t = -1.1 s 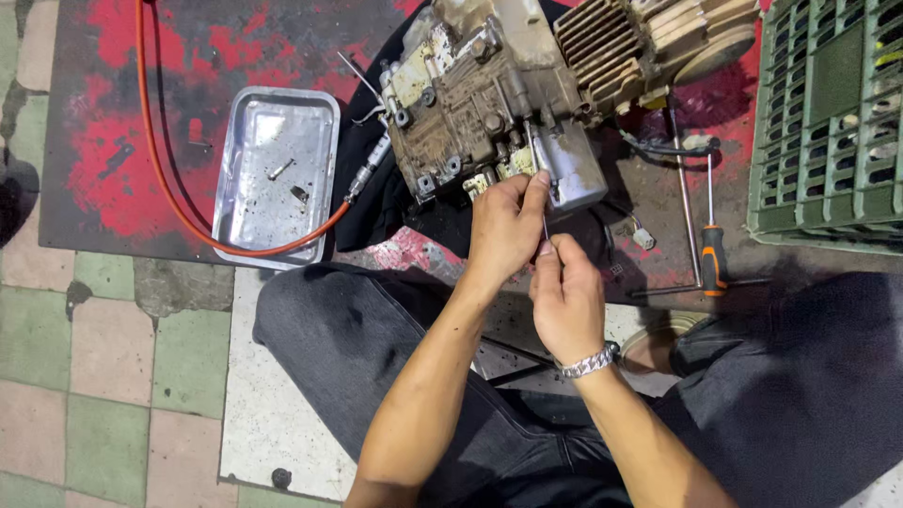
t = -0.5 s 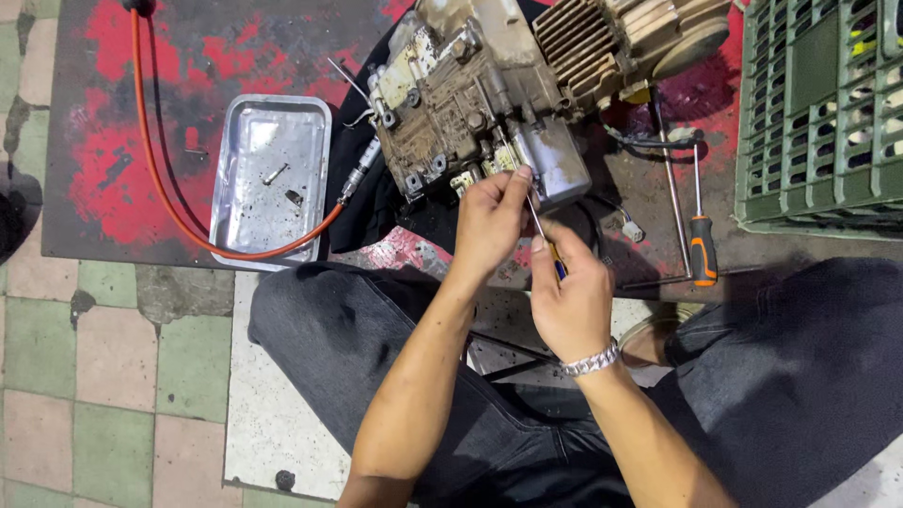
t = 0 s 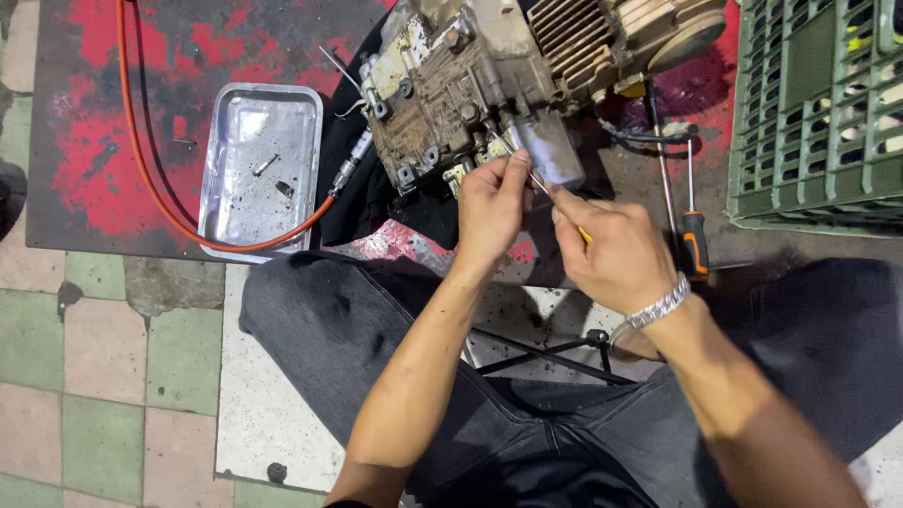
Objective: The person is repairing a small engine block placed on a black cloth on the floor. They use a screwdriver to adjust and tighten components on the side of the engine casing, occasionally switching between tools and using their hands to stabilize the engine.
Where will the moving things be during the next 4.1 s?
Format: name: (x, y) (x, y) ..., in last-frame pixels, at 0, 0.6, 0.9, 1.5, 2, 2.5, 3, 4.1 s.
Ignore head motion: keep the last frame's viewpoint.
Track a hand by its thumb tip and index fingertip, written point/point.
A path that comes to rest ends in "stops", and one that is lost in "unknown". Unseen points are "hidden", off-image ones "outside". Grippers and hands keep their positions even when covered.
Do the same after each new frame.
screwdriver with yellow and blue handle: (562, 207) (541, 206) (548, 231) (545, 219) (541, 212) (524, 199) (542, 255) (555, 239)
metal air blow gun with orange hose: (370, 124) (370, 124) (370, 124) (370, 124) (370, 124) (370, 124) (370, 124) (345, 113)
left hand: (521, 152)/(529, 189) (511, 156)/(520, 191) (515, 157)/(520, 194) (525, 152)/(520, 189) (518, 150)/(518, 183) (504, 150)/(511, 185) (511, 194)/(500, 231) (348, 139)/(310, 113)
right hand: (558, 216)/(549, 188) (551, 235)/(541, 198) (543, 232)/(543, 211) (544, 218)/(528, 214) (547, 218)/(533, 228) (534, 224)/(539, 223) (538, 262)/(536, 259) (553, 243)/(541, 246)

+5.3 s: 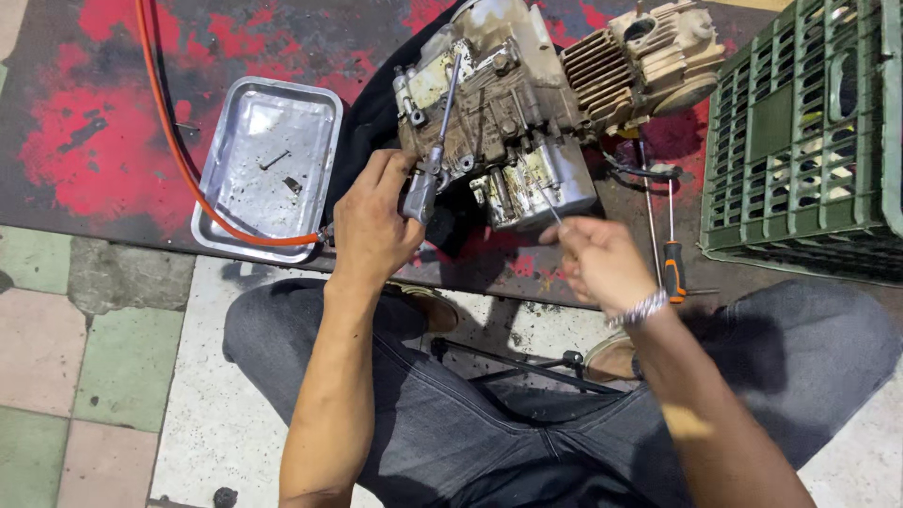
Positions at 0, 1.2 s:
screwdriver with yellow and blue handle: (562, 223) (548, 265)
metal air blow gun with orange hose: (422, 190) (459, 262)
left hand: (414, 200)/(415, 157) (445, 278)/(439, 248)
right hand: (564, 232)/(546, 244) (551, 270)/(536, 283)

